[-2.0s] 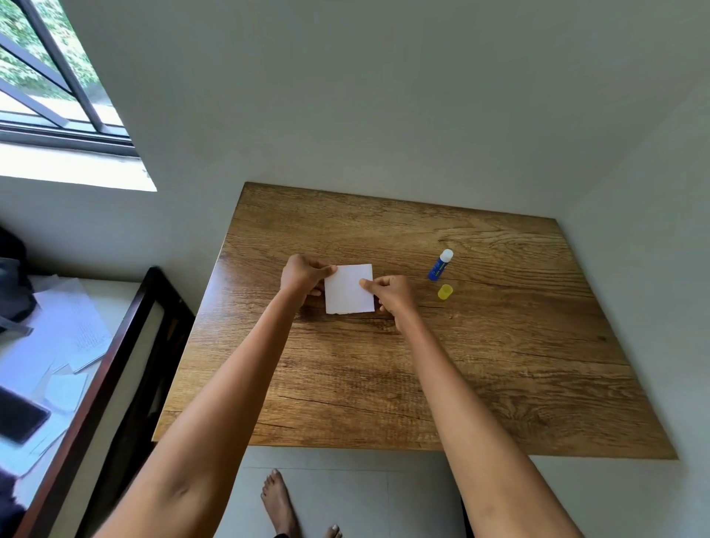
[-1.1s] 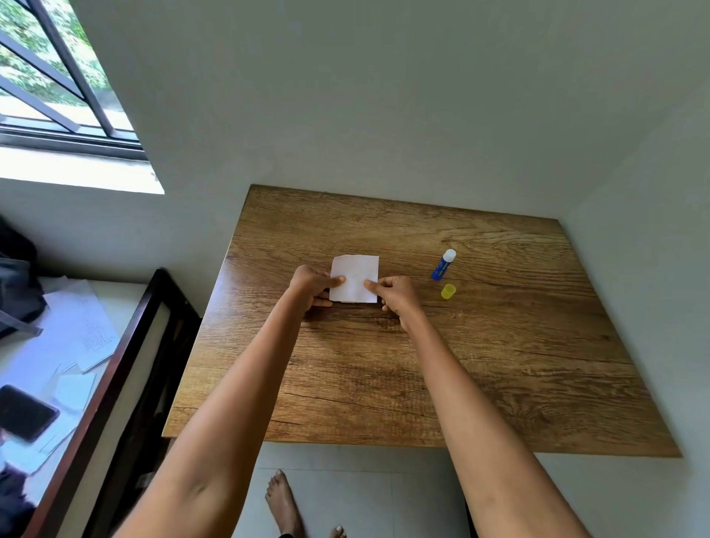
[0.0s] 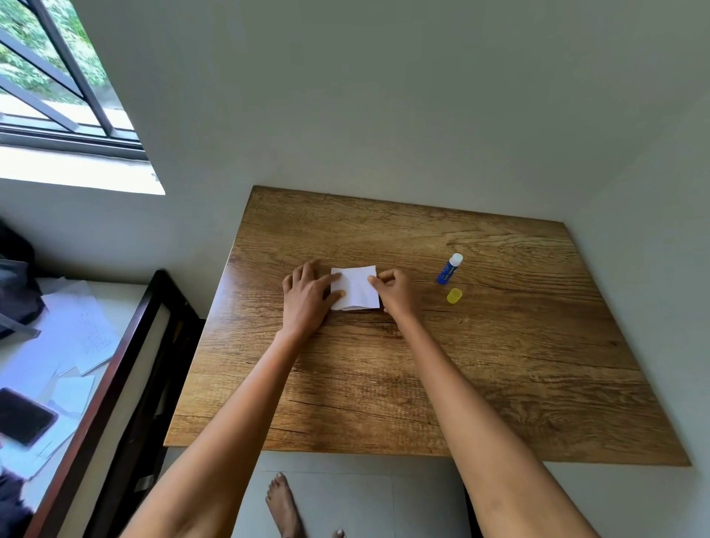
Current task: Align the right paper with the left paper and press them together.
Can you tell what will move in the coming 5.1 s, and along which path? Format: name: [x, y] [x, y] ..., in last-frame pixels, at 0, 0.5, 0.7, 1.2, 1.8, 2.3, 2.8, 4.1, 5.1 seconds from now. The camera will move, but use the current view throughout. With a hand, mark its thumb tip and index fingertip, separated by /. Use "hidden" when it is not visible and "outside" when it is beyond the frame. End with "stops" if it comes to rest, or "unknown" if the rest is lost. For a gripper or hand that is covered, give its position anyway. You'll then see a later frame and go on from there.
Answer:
left hand: [340, 291]/[336, 275] [347, 297]/[336, 274] [350, 300]/[337, 273] [356, 306]/[337, 272] [352, 297]/[338, 273] [336, 292]/[333, 271] [346, 297]/[335, 272] [343, 288]/[338, 269] [349, 300]/[345, 275]
right hand: [371, 276]/[378, 282] [380, 295]/[380, 301] [375, 301]/[378, 296] [366, 306]/[379, 292] [379, 297]/[369, 298] [338, 281]/[340, 261] [366, 289]/[372, 264] [363, 291]/[359, 267] [360, 306]/[352, 292]

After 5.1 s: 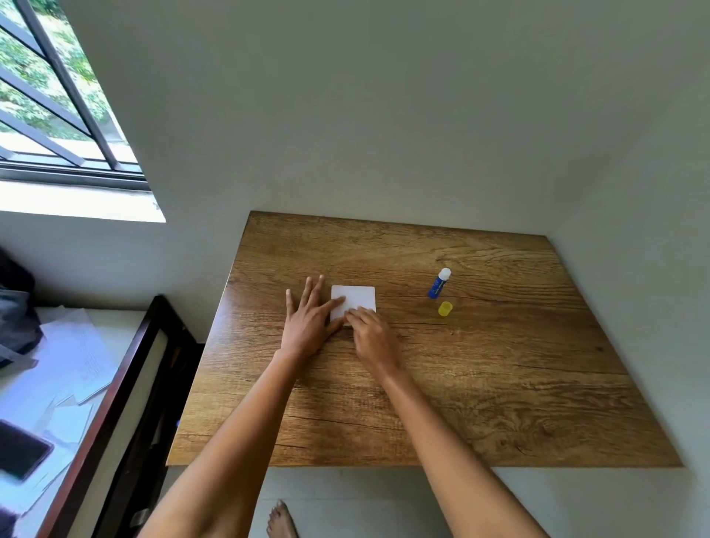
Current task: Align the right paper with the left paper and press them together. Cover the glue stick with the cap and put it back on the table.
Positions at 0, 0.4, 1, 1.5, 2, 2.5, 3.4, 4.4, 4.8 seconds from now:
blue glue stick: [439, 283] [439, 283] [439, 283] [439, 283] [440, 280] [446, 261] [440, 264] [423, 252] [422, 252]
left hand: [345, 317]/[340, 292] [337, 310]/[339, 292] [340, 303]/[331, 280] [431, 302]/[424, 287] [446, 286]/[439, 278] [451, 265]/[449, 263] [443, 272]/[446, 263] [424, 260]/[427, 242] [423, 260]/[425, 245]
right hand: [355, 322]/[347, 309] [372, 313]/[371, 297] [363, 304]/[376, 286] [446, 309]/[456, 309] [447, 304]/[460, 300] [440, 281]/[440, 278] [430, 277]/[438, 275] [411, 261]/[424, 267] [411, 264]/[420, 270]

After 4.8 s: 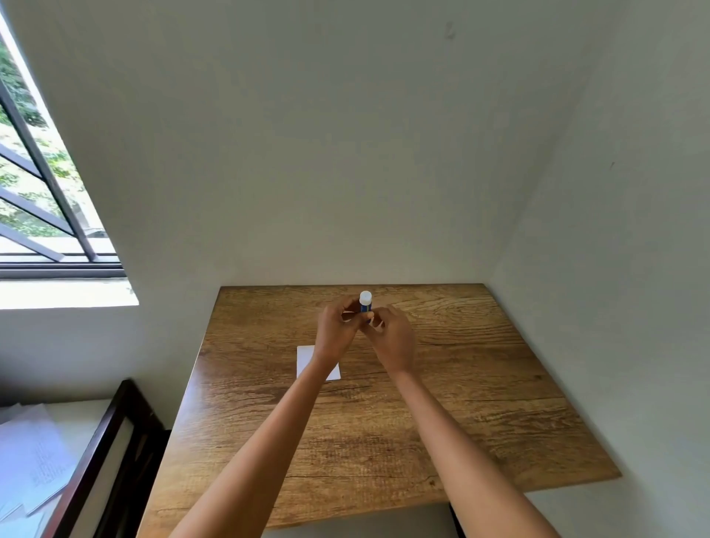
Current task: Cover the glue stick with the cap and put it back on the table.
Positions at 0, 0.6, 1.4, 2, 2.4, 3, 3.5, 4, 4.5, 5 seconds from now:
blue glue stick: [366, 307] [371, 300] [379, 337] [384, 315] [374, 286] [378, 287] [381, 286] [377, 287] [383, 283] [427, 287]
yellow glue stick cap: hidden hidden [401, 354] [394, 325] [388, 305] [399, 281] [408, 260] [388, 266] [387, 270] [432, 276]
left hand: [367, 314]/[367, 302] [370, 307]/[373, 295] [381, 342]/[379, 327] [384, 319]/[385, 306] [379, 287]/[379, 284] [384, 290]/[376, 284] [384, 289]/[384, 276] [380, 289]/[379, 279] [380, 291]/[387, 280] [425, 292]/[426, 284]
right hand: [359, 318]/[367, 323] [363, 312]/[374, 317] [390, 356]/[397, 349] [410, 293]/[405, 290] [374, 301]/[375, 291] [378, 308]/[383, 297] [404, 257]/[401, 252] [384, 268]/[389, 262] [377, 282]/[388, 263] [421, 286]/[435, 267]

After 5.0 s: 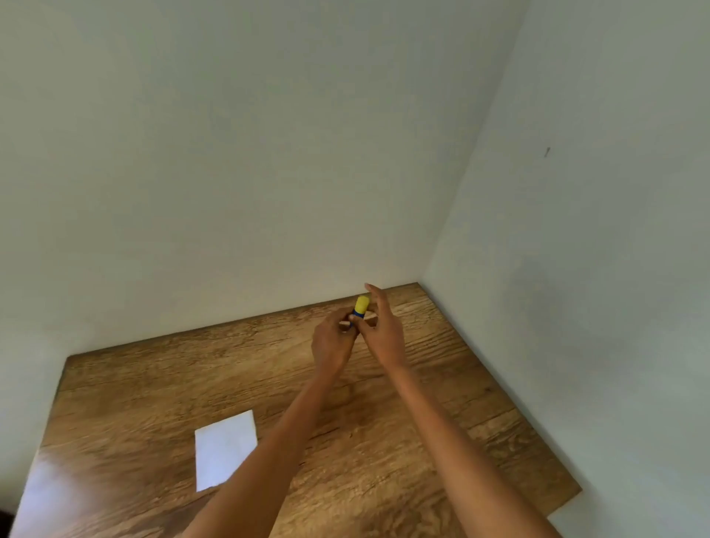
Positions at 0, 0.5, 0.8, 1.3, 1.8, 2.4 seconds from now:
white paper squares: [226, 449] [226, 449] [226, 449] [226, 449] [228, 449] [306, 351]
blue glue stick: [358, 315] [376, 326] [374, 328] stops
yellow glue stick cap: [362, 303] [379, 316] stops
left hand: [356, 323]/[356, 310] [363, 330]/[372, 319] [360, 328]/[368, 317] [246, 406]/[243, 381] [230, 429]/[212, 418] [281, 341]/[282, 343]
right hand: [350, 317]/[364, 290] [369, 328]/[374, 320] [365, 334]/[377, 310] [262, 417]/[265, 410] [231, 433]/[252, 408] [323, 346]/[324, 351]

